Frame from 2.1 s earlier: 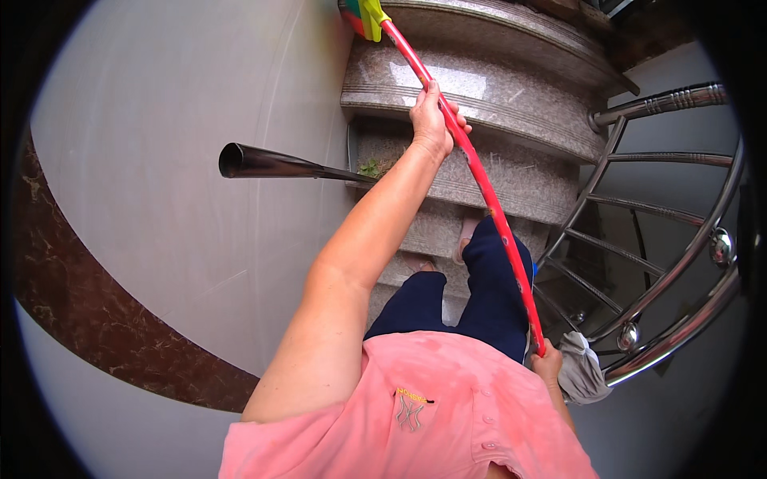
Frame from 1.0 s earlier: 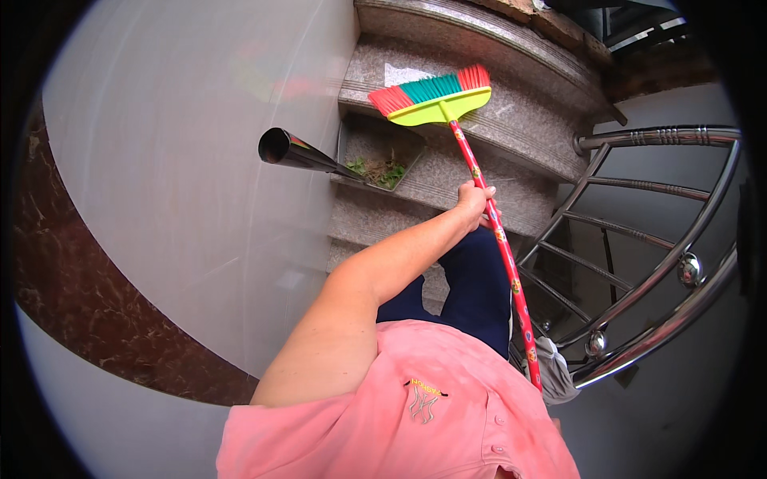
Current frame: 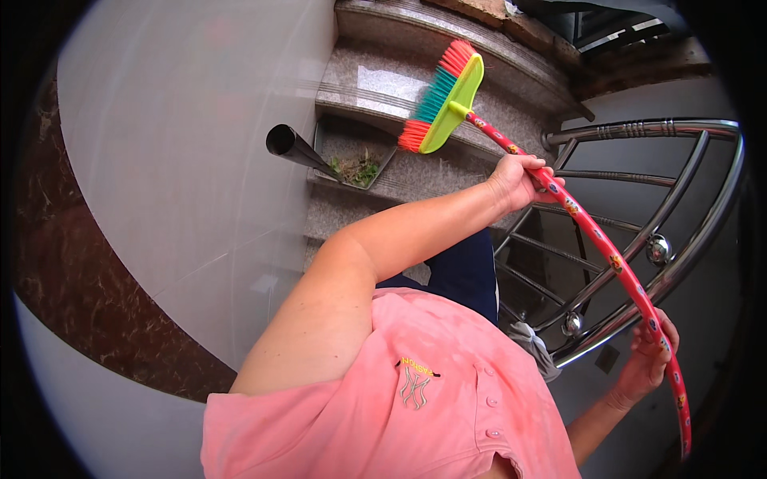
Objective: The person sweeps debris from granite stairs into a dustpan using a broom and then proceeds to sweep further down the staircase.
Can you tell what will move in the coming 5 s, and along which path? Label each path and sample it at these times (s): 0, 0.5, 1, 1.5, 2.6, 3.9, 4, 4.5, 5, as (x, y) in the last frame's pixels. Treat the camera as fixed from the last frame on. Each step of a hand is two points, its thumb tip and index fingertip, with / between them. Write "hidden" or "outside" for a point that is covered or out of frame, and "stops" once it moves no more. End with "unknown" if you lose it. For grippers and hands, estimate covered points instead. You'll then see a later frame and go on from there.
broom with red handle and green head: (545, 182) (532, 160) (542, 153) (504, 116) (467, 143) (518, 124) (484, 117) (488, 119) (529, 124)
left hand: (540, 160)/(539, 163) (489, 116)/(492, 128) (516, 109)/(516, 127) (463, 69)/(463, 85) (405, 81)/(402, 96) (472, 75)/(475, 85) (414, 61)/(419, 68) (418, 64)/(420, 72) (515, 85)/(530, 116)
right hand: (671, 353)/(665, 318) (659, 273)/(653, 248) (677, 293)/(672, 269) (648, 254)/(640, 230) (581, 242)/(580, 216) (654, 253)/(651, 227) (604, 206)/(600, 186) (615, 216)/(608, 193) (616, 202)/(613, 153)

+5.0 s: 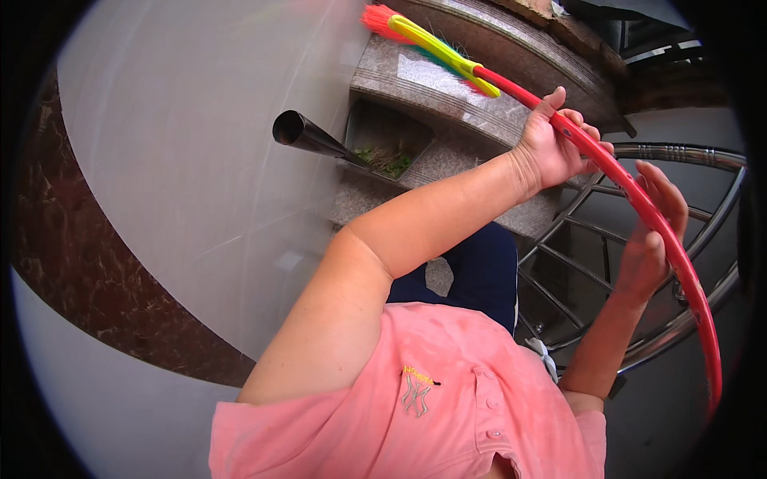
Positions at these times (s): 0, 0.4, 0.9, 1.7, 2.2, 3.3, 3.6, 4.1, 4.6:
broom with red handle and green head: (573, 132) (596, 87) (535, 25) (484, 17) (486, 31) (429, 12) (404, 43) (430, 32) (453, 24)
left hand: (560, 87)/(574, 123) (473, 166)/(472, 175) (209, 244)/(198, 233) (136, 273)/(127, 259) (144, 267)/(139, 248) (169, 224)/(152, 225) (161, 243)/(144, 234) (147, 261)/(137, 242) (152, 256)/(137, 237)
right hand: (656, 236)/(659, 178) (567, 70)/(571, 69) (484, 39)/(497, 45) (459, 49)/(465, 41) (453, 50)/(460, 46) (420, 28)/(422, 22) (403, 68)/(404, 62) (413, 54)/(413, 47) (427, 47)/(430, 39)

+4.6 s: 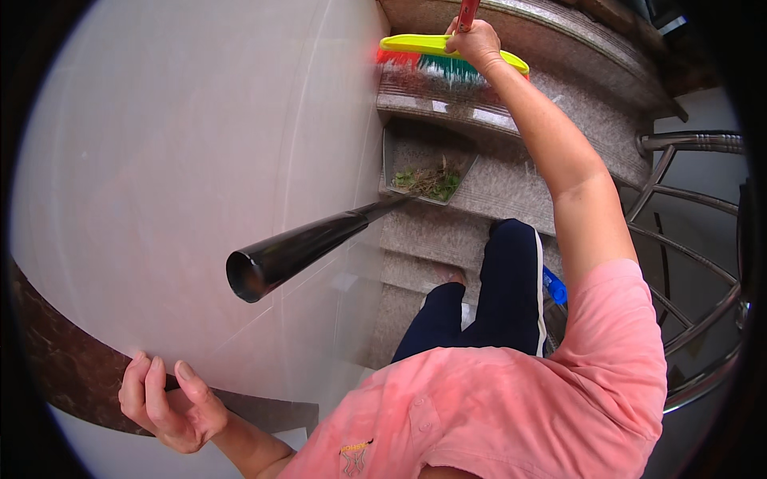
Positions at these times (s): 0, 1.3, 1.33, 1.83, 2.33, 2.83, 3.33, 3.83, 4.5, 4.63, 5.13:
broom with red handle and green head: (466, 18) (603, 72) (605, 78) (603, 110) (614, 126) (623, 159) (644, 252) (634, 278) (634, 264) (634, 276) (649, 275)
left hand: (172, 367)/(151, 360) (171, 360)/(152, 357) (170, 360)/(151, 357) (402, 345)/(400, 338) (424, 312)/(420, 308) (364, 310)/(359, 308) (335, 292)/(335, 291) (327, 293)/(328, 292) (288, 356)/(293, 349) (285, 354)/(290, 348) (292, 353)/(292, 350)
right hand: (445, 50)/(446, 41) (548, 84)/(557, 82) (549, 88)/(558, 86) (551, 117)/(560, 124) (570, 127)/(580, 132) (560, 147)/(569, 151) (606, 226)/(611, 219) (606, 249)/(611, 244) (614, 245)/(617, 237) (612, 250)/(616, 242) (618, 250)/(621, 247)

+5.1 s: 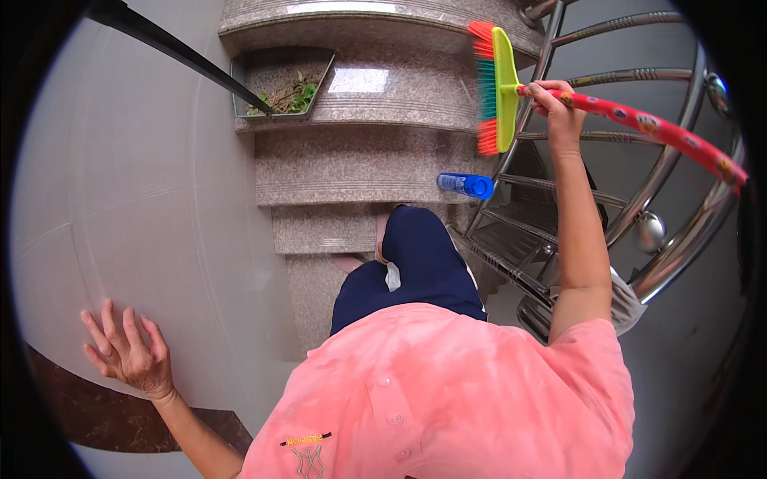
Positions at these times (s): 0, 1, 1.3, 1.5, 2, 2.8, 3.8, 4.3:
broom with red handle and green head: (587, 104) (391, 154) (402, 125) (389, 109) (343, 124) (333, 123) (365, 82) (539, 66)
left hand: (135, 316)/(128, 307) (181, 322)/(181, 291) (239, 189)/(235, 165) (255, 131)/(258, 113) (131, 255)/(142, 229) (80, 370)/(75, 343) unknown
right hand: (535, 86)/(537, 86) (458, 114)/(458, 112) (475, 109)/(475, 107) (480, 106)/(478, 102) (405, 97)/(401, 95) (373, 95)/(374, 90) (349, 91)/(374, 75) (532, 34)/(532, 47)

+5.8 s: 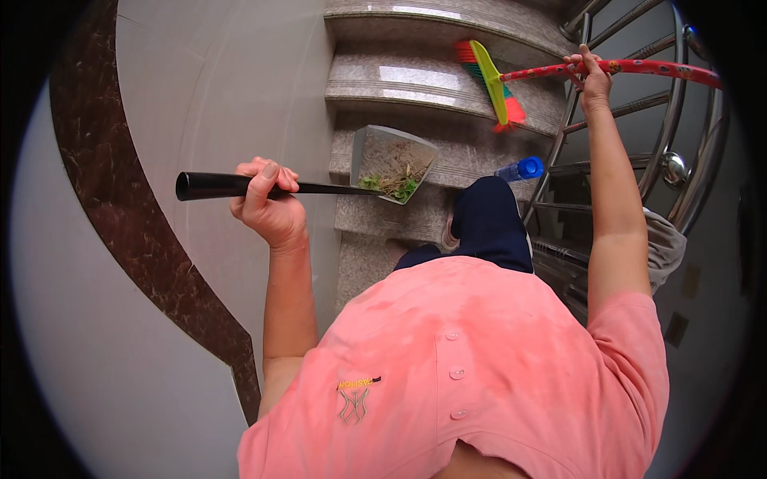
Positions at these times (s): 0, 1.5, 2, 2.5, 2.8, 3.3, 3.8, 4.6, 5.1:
broom with red handle and green head: (575, 68) (539, 53) (450, 31) (492, 53) (340, 57) (422, 72) (312, 68) (300, 12) (294, 41)
metal dustpan with long black handle: (391, 172) (368, 147) stops
left hand: (266, 168)/(266, 180) (295, 123)/(273, 123) outside outside/(484, 8) outside (376, 32)/(394, 63) (246, 7)/(280, 50) outside outside
right hand: (578, 45)/(580, 56) (504, 51)/(512, 61) (412, 50)/(429, 58) (472, 79)/(478, 72) (345, 94)/(352, 87) (479, 73)/(481, 72) (350, 70)/(360, 63) (339, 48)/(346, 44) (339, 90)/(345, 81)

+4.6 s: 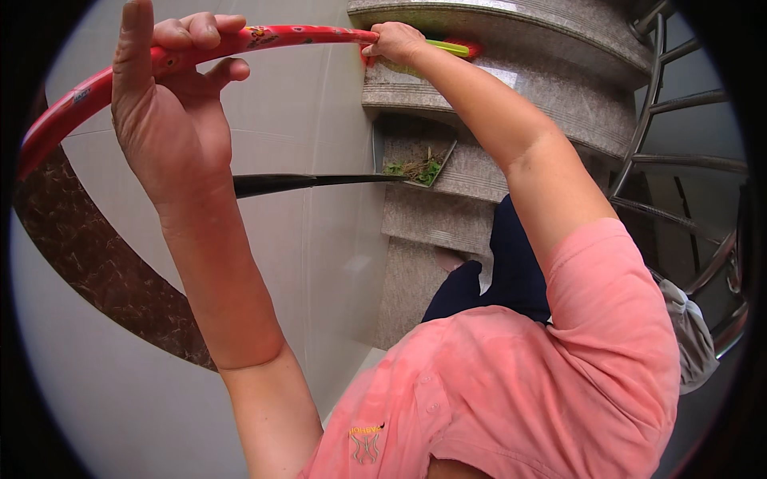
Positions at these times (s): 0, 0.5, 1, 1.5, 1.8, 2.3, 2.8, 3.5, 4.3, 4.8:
broom with red handle and green head: (288, 36) (277, 92) (295, 77) (298, 66) (296, 90) (447, 76) (491, 62) (453, 54) (619, 38) (673, 41)
right hand: (366, 55)/(374, 47) (368, 113)/(376, 98) (371, 101)/(379, 89) (368, 93)/(376, 79) (370, 109)/(381, 94) (473, 124)/(476, 109) (485, 109)/(492, 108) (456, 83)/(467, 81) (566, 70)/(573, 76) unknown

